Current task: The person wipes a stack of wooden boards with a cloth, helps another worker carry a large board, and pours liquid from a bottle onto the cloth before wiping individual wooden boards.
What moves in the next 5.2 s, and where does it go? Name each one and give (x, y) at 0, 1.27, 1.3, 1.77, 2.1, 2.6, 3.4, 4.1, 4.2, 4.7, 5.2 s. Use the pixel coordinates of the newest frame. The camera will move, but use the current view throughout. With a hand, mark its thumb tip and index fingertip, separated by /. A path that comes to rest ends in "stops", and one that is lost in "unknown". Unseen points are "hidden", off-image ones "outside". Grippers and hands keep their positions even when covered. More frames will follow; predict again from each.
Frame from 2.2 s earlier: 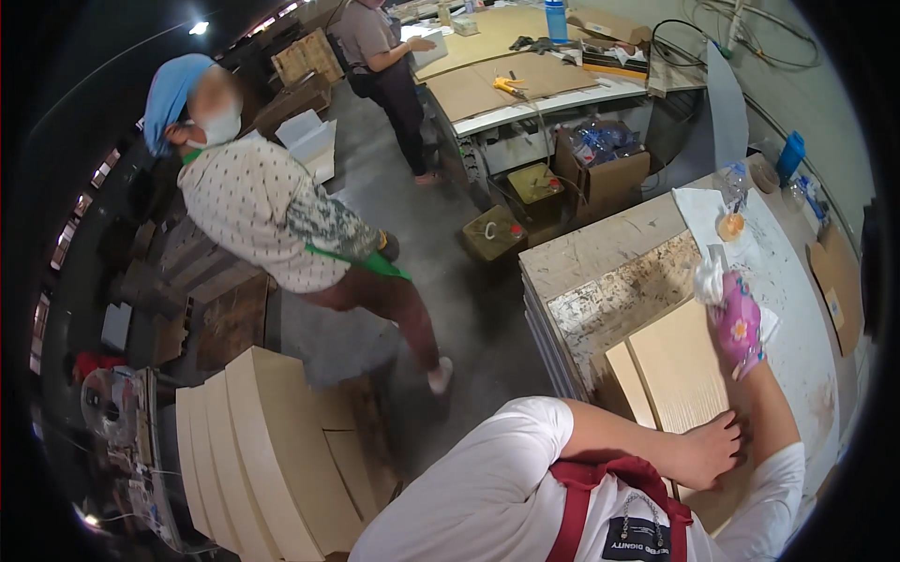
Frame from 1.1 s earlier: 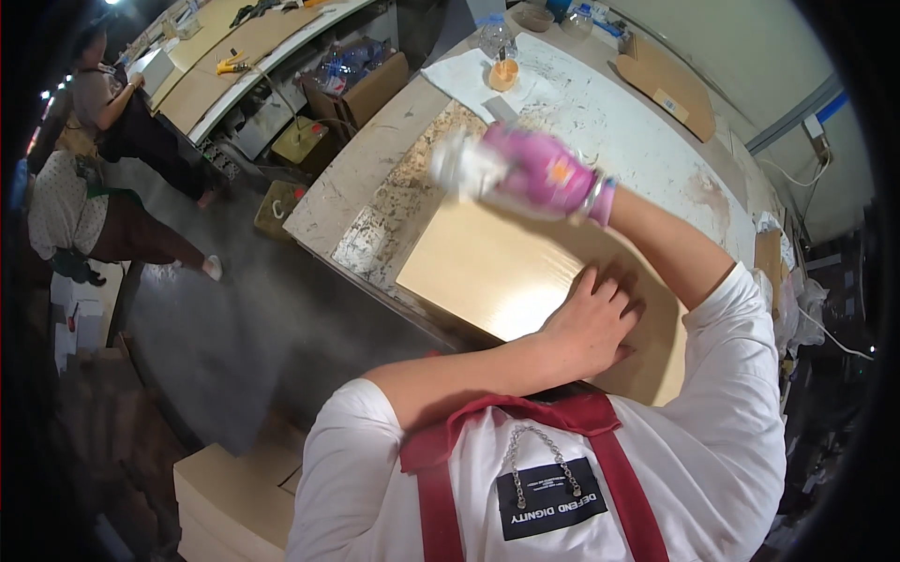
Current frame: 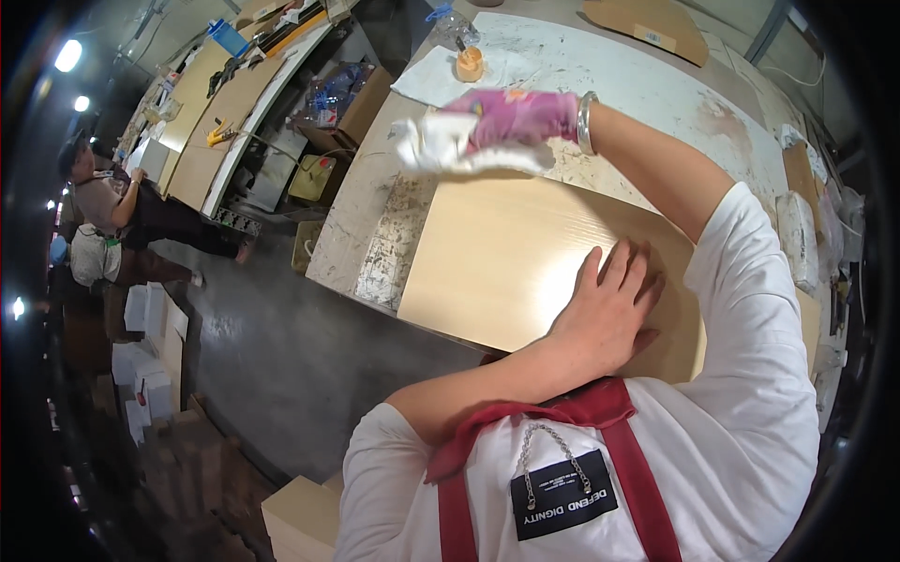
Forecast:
white cloth: (443, 145) (416, 158) (409, 159) (446, 165) (424, 143) (420, 313) (437, 183) (449, 167) (432, 147) (566, 178) (585, 140)
long light wooden board: (562, 274) (562, 274) (562, 274) (562, 274) (562, 274) (562, 274) (562, 274) (562, 274) (562, 274) (562, 274) (592, 272)
left hand: (655, 331)/(654, 282) (648, 333)/(650, 284) (646, 331)/(648, 283) (659, 339)/(660, 286) (651, 324)/(645, 279) (648, 333)/(640, 294) (622, 312)/(615, 262) (621, 311)/(614, 263) (623, 314)/(618, 265) (444, 178)/(436, 168) (443, 186)/(432, 173)
right hand: (460, 165)/(430, 144) (440, 173)/(422, 149) (429, 170)/(412, 145) (461, 173)/(442, 153) (446, 173)/(431, 157) (442, 276)/(421, 266) (462, 185)/(453, 171) (463, 178)/(457, 157) (454, 171)/(449, 152) (585, 188)/(580, 176) (590, 115)/(569, 132)

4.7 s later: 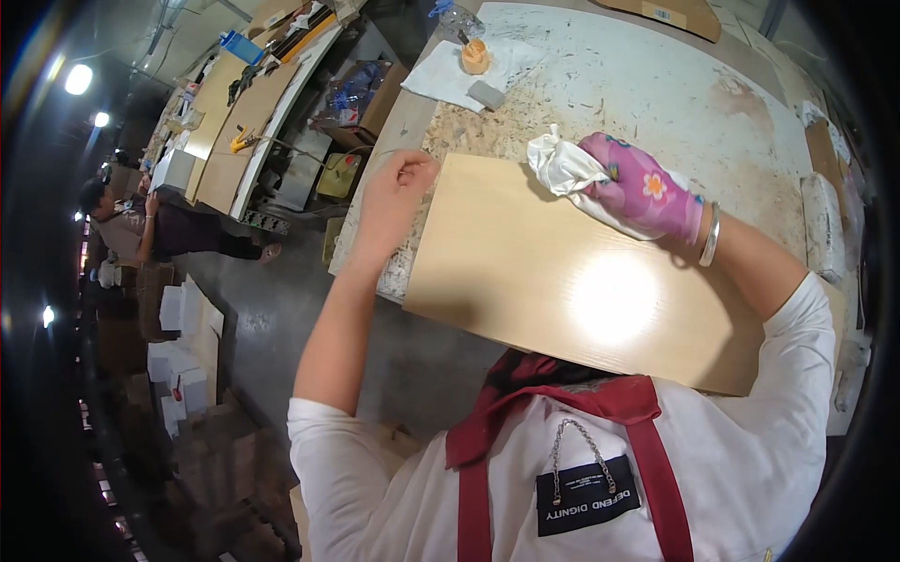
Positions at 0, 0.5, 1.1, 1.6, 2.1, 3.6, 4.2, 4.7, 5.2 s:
white cloth: (565, 167) (584, 126) (448, 153) (449, 130) (454, 103) (383, 113) (399, 186) (375, 216) (572, 92)
long light wooden board: (598, 278) (600, 262) (582, 278) (582, 268) (584, 264) (609, 264) stops
left hand: (446, 174)/(438, 165) (447, 182)/(438, 169) (473, 210)/(463, 183) (464, 210)/(462, 178) (463, 204)/(461, 173) (405, 157)/(391, 138) (402, 146)/(388, 148) (362, 208)/(353, 213) (547, 66)/(535, 55)
right hand: (585, 176)/(581, 163) (585, 101)/(568, 119) (469, 172)/(460, 156) (460, 132)/(458, 126) (452, 96)/(447, 99) (596, 225)/(599, 160) (594, 228)/(599, 168) (594, 224)/(598, 167) (688, 252)/(689, 180)

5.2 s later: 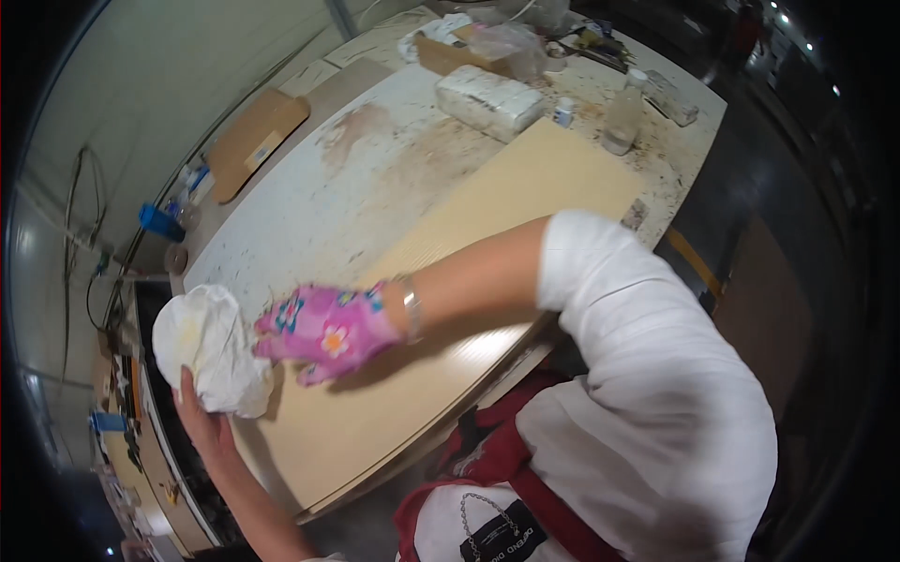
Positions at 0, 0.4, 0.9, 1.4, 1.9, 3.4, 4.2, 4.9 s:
white cloth: (214, 348) (352, 222) (368, 213) (365, 207) (331, 262) hidden (293, 378) (270, 314)
clear plastic bottle with white cap and green label: (623, 114) (623, 114) (636, 116) (643, 108) (447, 109) (239, 323) (251, 340) (284, 249)
left hand: (184, 367)/(187, 349) (321, 218)/(324, 212) (352, 210)/(339, 204) (345, 202)/(336, 201) (290, 284)/(287, 269) unknown
right hand: (310, 373)/(269, 338) (676, 127)/(665, 110) (634, 128)/(630, 120) (640, 115)/(635, 111) (504, 129)/(472, 71) (292, 245)/(216, 269) (319, 255)/(244, 275) (324, 277)/(289, 241)

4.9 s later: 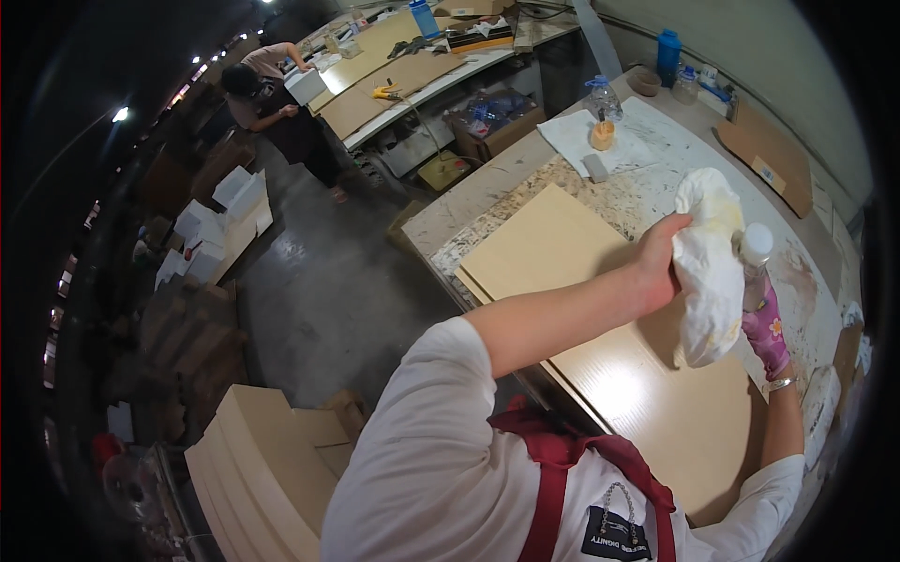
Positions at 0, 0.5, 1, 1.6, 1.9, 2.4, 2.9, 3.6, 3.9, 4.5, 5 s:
white cloth: (707, 264) (728, 272) (537, 171) (565, 179) (556, 159) (556, 156) (555, 155) (556, 140) (559, 157) (584, 191) (571, 192)
clear plastic bottle with white cap and green label: (754, 270) (757, 276) (742, 290) (749, 288) stops
left hand: (685, 211)/(709, 221) (713, 226)/(727, 234) (496, 140)/(520, 137) (555, 188)/(556, 179) (552, 182)/(549, 174) (544, 170)/(543, 167) (548, 171)/(542, 166) (550, 142)/(541, 142) (549, 163)/(541, 160) (566, 181)/(560, 173) (562, 199)/(560, 180)
right hand: (729, 311)/(744, 259) (741, 282)/(737, 262) (751, 291)/(758, 269) (692, 332)/(707, 317) (692, 329)/(707, 334) (692, 331)/(708, 336) (691, 331)/(707, 337) stops

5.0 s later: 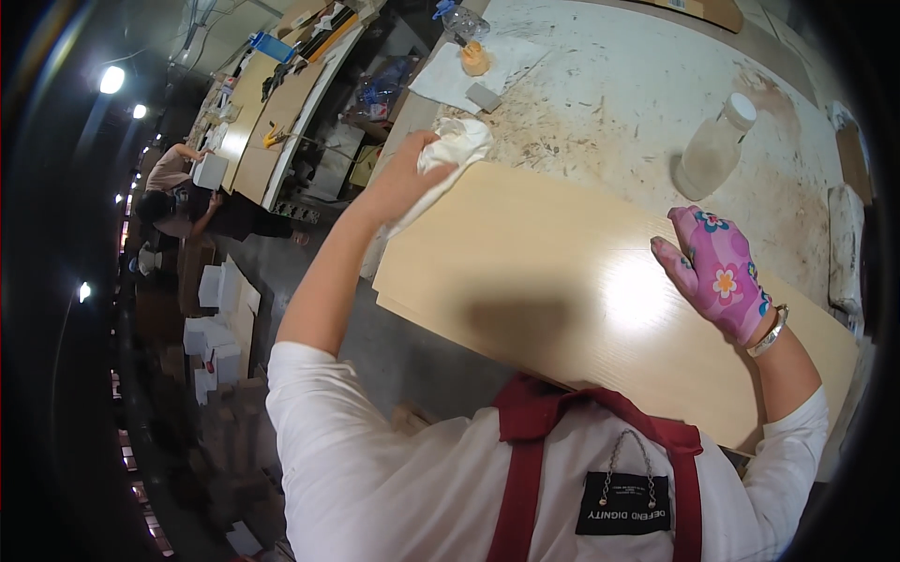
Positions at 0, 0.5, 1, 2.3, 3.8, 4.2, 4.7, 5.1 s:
white cloth: (453, 149) (451, 144) (426, 132) (421, 220) (624, 161) (403, 177) (413, 178) (411, 180)
left hand: (446, 164)/(437, 143) (437, 140)/(420, 131) (420, 139)/(398, 131) (395, 221)/(384, 201) (536, 268)/(511, 193) (555, 336)/(555, 263) (550, 334)/(549, 267) (549, 338)/(555, 275)
right hand: (663, 247)/(689, 243) (664, 248)/(690, 242) (661, 247)/(689, 243) (662, 240)/(689, 239) (640, 121)/(624, 96) (448, 203)/(437, 187) (433, 190)/(436, 183) (440, 184)/(448, 180)

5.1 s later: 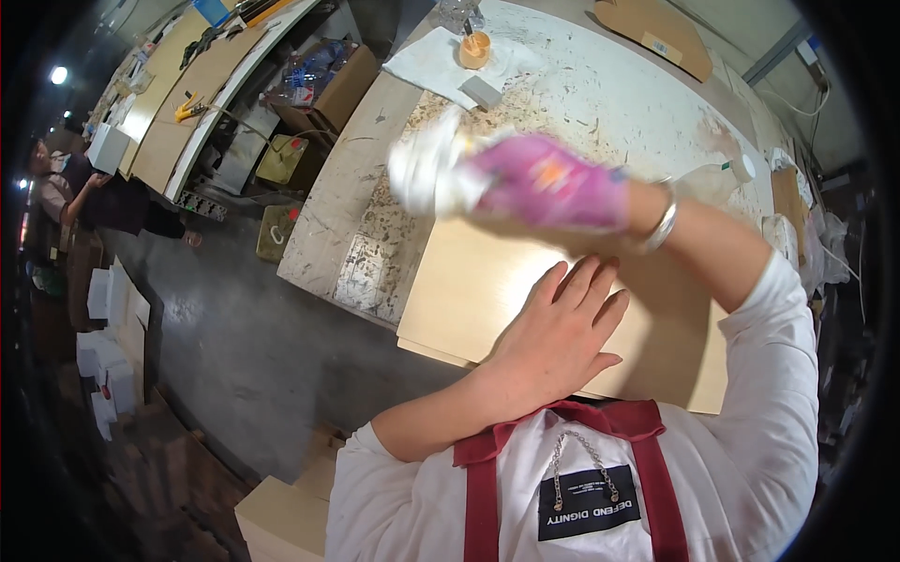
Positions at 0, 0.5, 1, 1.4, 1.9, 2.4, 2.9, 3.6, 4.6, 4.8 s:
white cloth: (436, 171) (644, 139) (737, 296) (749, 333) (717, 132) (745, 157) (733, 186) (719, 220) (739, 230) (729, 221)
clear plastic bottle with white cap and green label: (707, 184) (707, 184) (707, 184) (707, 184) (723, 194) (735, 203) (706, 184) (777, 177) (682, 143) (723, 165)
left hand: (613, 356)/(621, 295) (610, 341)/(623, 284) (737, 248)/(723, 236) (758, 268)/(751, 266) (646, 178)/(650, 143) (675, 200)/(680, 155) (653, 172)/(678, 138) (730, 132)/(744, 143) (666, 159)/(651, 118) (696, 197)/(687, 154)
right hand: (481, 183)/(486, 179) (689, 122)/(658, 112) (775, 265)/(751, 245) (780, 302)/(766, 287) (705, 165)/(720, 130) (741, 179)/(743, 154) (747, 195)/(720, 180) (749, 207)/(735, 191) (764, 235)/(751, 206) (762, 228)/(747, 204)

